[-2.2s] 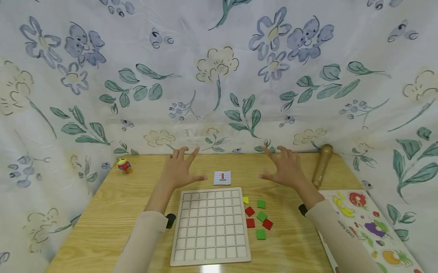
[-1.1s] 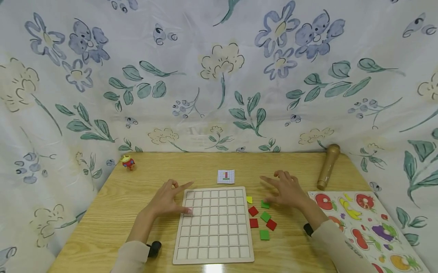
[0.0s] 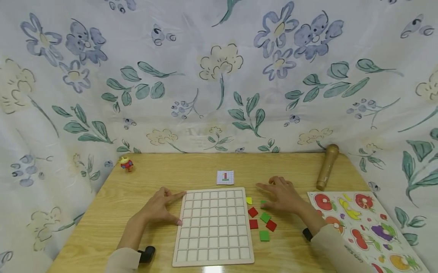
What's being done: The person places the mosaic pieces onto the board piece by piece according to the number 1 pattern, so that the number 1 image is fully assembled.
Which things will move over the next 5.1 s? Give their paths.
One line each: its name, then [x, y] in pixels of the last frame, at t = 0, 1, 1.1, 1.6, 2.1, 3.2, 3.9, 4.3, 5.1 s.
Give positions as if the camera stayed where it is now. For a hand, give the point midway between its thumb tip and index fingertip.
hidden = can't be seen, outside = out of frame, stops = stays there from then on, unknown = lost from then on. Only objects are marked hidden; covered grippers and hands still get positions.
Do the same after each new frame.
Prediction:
yellow mosaic tile: [249, 200] [249, 201] [249, 200] [248, 201] [249, 204] [249, 206] [248, 199] [244, 201] [228, 202]
right hand: [254, 195] [245, 200] [245, 200] [246, 202] [247, 207] [248, 207] [248, 202] [243, 203] [228, 204]

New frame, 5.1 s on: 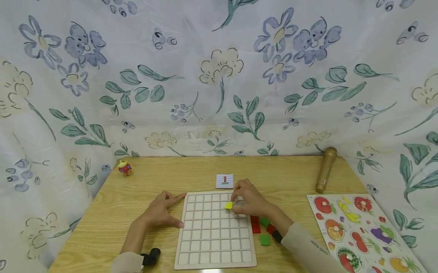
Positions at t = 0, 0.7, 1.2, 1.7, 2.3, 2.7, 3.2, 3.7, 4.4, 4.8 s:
yellow mosaic tile: [229, 206] [221, 204] [213, 204] [210, 204] stops
right hand: [228, 207] [221, 206] [214, 205] [209, 205] [206, 205] [206, 205] [206, 206] [206, 204] [217, 204] [226, 204]

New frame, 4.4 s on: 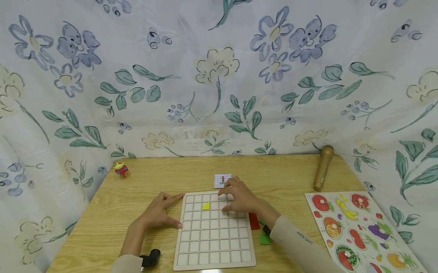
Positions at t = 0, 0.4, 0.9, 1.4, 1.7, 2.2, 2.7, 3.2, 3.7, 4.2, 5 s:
red mosaic tile: [255, 225] [255, 225] [255, 225] [255, 225] [255, 225] [255, 225] [255, 225] [256, 227] [255, 223] [248, 213] [237, 206]
right hand: [216, 204] [224, 204] [239, 207] [245, 212] [248, 214] [251, 222] [252, 227] [253, 228] [254, 223] [246, 215] [235, 208]

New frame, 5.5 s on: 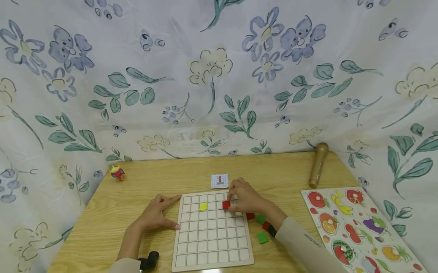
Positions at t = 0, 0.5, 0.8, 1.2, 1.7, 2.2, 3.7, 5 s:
red mosaic tile: [226, 205] [218, 204] [215, 205] stops
right hand: [224, 207] [216, 206] [213, 206] [210, 207] [210, 205] [220, 205] [244, 212] [248, 213]

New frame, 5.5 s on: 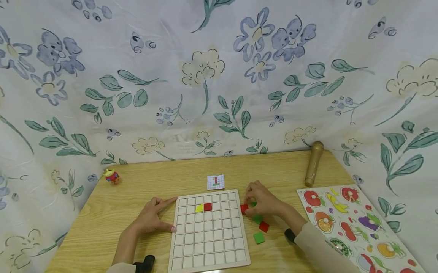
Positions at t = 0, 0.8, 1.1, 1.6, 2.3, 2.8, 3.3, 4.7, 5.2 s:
red mosaic tile: [244, 209] [232, 208] [228, 208] [221, 210] [213, 214] [210, 215] stops
right hand: [241, 211] [229, 211] [224, 211] [217, 212] [209, 215] [206, 216] [205, 216] [221, 213] [228, 214]

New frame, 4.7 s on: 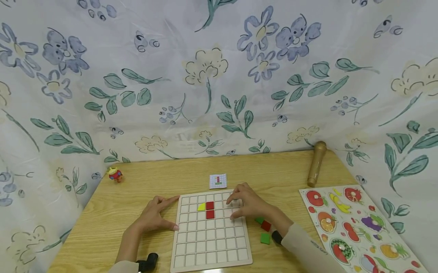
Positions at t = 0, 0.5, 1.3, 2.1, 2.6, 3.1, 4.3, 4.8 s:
red mosaic tile: [266, 226] [266, 226] [266, 226] [266, 226] [266, 226] [267, 226] [265, 220] [262, 215]
right hand: [224, 212] [230, 213] [242, 213] [256, 220] [261, 226] [262, 228] [261, 223] [259, 217]

